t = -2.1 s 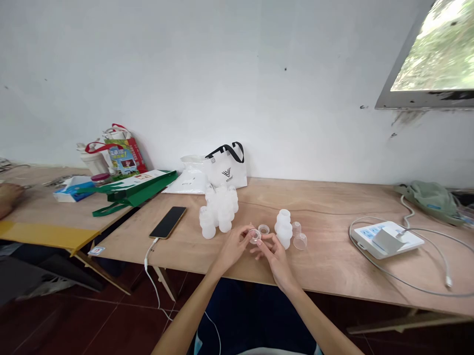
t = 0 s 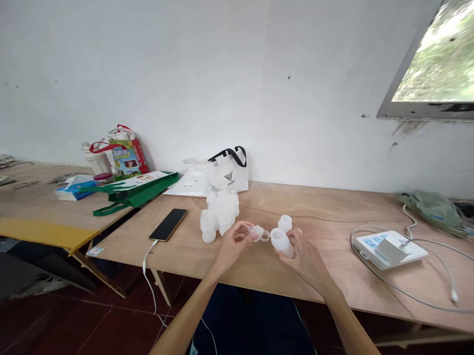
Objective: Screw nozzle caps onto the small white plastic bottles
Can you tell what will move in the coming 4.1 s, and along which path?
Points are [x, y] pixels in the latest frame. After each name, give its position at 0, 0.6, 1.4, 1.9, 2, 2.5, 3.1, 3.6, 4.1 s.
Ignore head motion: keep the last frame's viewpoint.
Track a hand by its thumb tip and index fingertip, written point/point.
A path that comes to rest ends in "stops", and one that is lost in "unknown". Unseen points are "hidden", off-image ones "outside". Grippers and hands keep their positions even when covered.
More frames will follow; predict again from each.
clear nozzle cap with screw collar: [256, 233] [255, 241] [255, 238] [252, 244] [252, 243] [255, 240] [255, 245] [255, 240] [255, 240]
small white plastic bottle: [282, 244] [273, 247] [279, 248] [273, 252] [274, 252] [279, 251] [278, 253] [277, 251] hidden
left hand: [258, 234]/[255, 229] [260, 237]/[255, 239] [259, 246]/[260, 233] [259, 239]/[253, 242] [259, 243]/[255, 240] [261, 249]/[257, 234] [261, 259]/[262, 236] [260, 255]/[261, 231] [262, 254]/[256, 226]
right hand: [280, 249]/[285, 242] [279, 251]/[270, 241] [272, 256]/[271, 237] [270, 257]/[268, 240] [271, 257]/[269, 240] [272, 254]/[271, 236] [268, 260]/[269, 242] [267, 259]/[270, 241] unknown

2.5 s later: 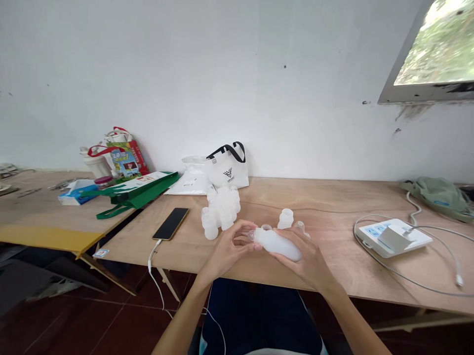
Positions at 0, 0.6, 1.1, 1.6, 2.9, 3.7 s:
clear nozzle cap with screw collar: [256, 235] [256, 240] [256, 236] [256, 235] [268, 232] [267, 237]
small white plastic bottle: [280, 245] [279, 247] [279, 245] hidden [267, 245] [266, 249]
clear dome bottle cover: [307, 237] [307, 237] [307, 237] [307, 237] [304, 235] [247, 225]
left hand: [262, 244]/[258, 229] [262, 253]/[263, 231] [261, 249]/[261, 226] [263, 249]/[257, 221] [263, 240]/[261, 223] [246, 222]/[247, 215]

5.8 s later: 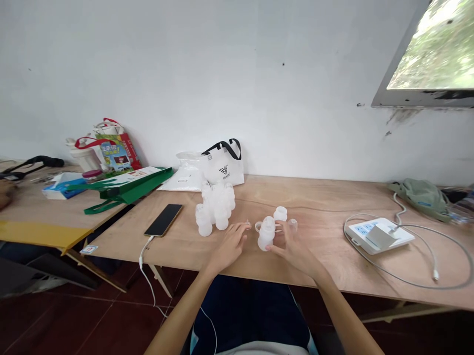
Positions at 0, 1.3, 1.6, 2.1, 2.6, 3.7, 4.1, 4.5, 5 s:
clear nozzle cap with screw collar: hidden [262, 229] [267, 230] [156, 184] hidden hidden hidden hidden hidden
small white plastic bottle: hidden [259, 242] [260, 240] [173, 194] [187, 207] hidden hidden hidden hidden
clear dome bottle cover: hidden [262, 227] [269, 227] [153, 182] [183, 201] hidden hidden hidden hidden
left hand: [246, 236]/[253, 230] [260, 252]/[261, 233] [267, 256]/[264, 229] [187, 200]/[173, 191] [193, 214]/[184, 206] [187, 214]/[190, 207] [202, 209]/[198, 201] [253, 245]/[253, 247] [255, 243]/[256, 241]

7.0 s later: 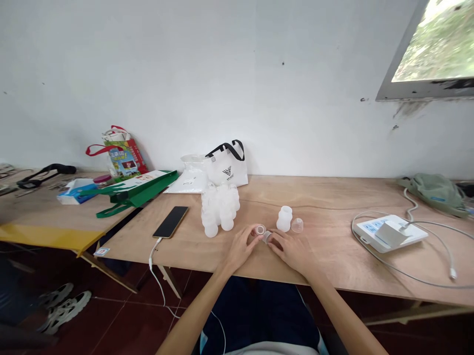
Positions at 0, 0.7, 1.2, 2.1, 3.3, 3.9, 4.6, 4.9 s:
clear nozzle tip: [259, 230] [265, 236] [264, 236] [263, 236] [263, 238] [265, 238] [266, 233] [263, 234]
left hand: [262, 236]/[262, 229] [266, 243]/[269, 233] [267, 243]/[269, 232] [265, 241]/[268, 231] [265, 241]/[266, 240] [267, 235]/[267, 237] [267, 230]/[267, 231] [265, 230]/[264, 233]
right hand: [272, 243]/[269, 242] [271, 242]/[268, 240] [269, 243]/[266, 238] [268, 244]/[270, 241] [270, 245]/[269, 241] [272, 244]/[266, 238] [271, 234]/[267, 228] [267, 236]/[263, 233]

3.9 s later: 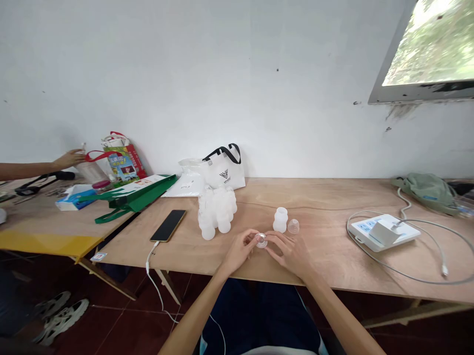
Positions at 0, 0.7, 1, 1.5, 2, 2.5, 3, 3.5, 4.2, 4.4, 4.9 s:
translucent screw collar ring: [261, 243] [261, 236] [258, 237] [260, 236] [262, 240] [263, 240] [261, 239] [255, 241] [255, 241] [258, 237] [258, 233]
left hand: [262, 236]/[263, 239] [261, 232]/[262, 233] [259, 231]/[259, 234] [261, 232]/[261, 232] [262, 236]/[263, 237] [261, 236]/[265, 240] [262, 237]/[265, 240] [257, 240]/[257, 240] [258, 238]/[258, 240] [260, 232]/[262, 236] [257, 230]/[259, 228]
right hand: [268, 245]/[262, 240] [266, 235]/[262, 230] [261, 238]/[258, 235] [261, 235]/[266, 238] [263, 236]/[267, 245] [263, 238]/[271, 251] [263, 238]/[273, 251] [259, 245]/[263, 254] [259, 244]/[262, 254] [260, 239]/[262, 249] [261, 236]/[259, 245]

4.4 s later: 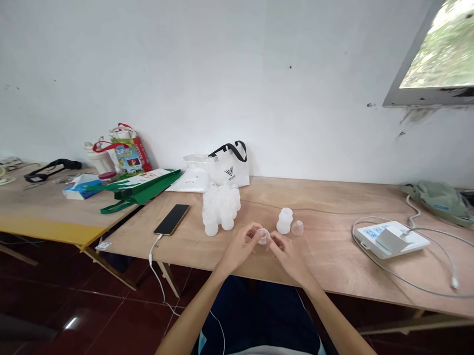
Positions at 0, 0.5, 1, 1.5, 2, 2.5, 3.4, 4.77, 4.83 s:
clear nozzle tip: [263, 236] [263, 232] [265, 229] [260, 225] [256, 222] [251, 218] hidden [248, 239] [248, 239]
translucent screw collar ring: [263, 237] [263, 233] [265, 230] [261, 228] [256, 224] [252, 220] [255, 243] [252, 240] [252, 239]
small white plastic bottle: [284, 221] [284, 221] [284, 221] [284, 221] [285, 223] [293, 236] [274, 249] [270, 243] [270, 242]
left hand: [265, 232]/[266, 236] [263, 230]/[264, 228] [266, 232]/[267, 222] [262, 231]/[254, 208] [260, 228]/[257, 218] [254, 223]/[248, 216] [266, 232]/[258, 247] [256, 227]/[247, 240] [257, 229]/[249, 237]
right hand: [265, 239]/[265, 249] [266, 236]/[263, 245] [268, 235]/[265, 243] [276, 232]/[272, 231] [284, 229]/[285, 217] [286, 228]/[295, 213] [273, 254]/[265, 254] [276, 250]/[262, 247] [274, 250]/[264, 243]

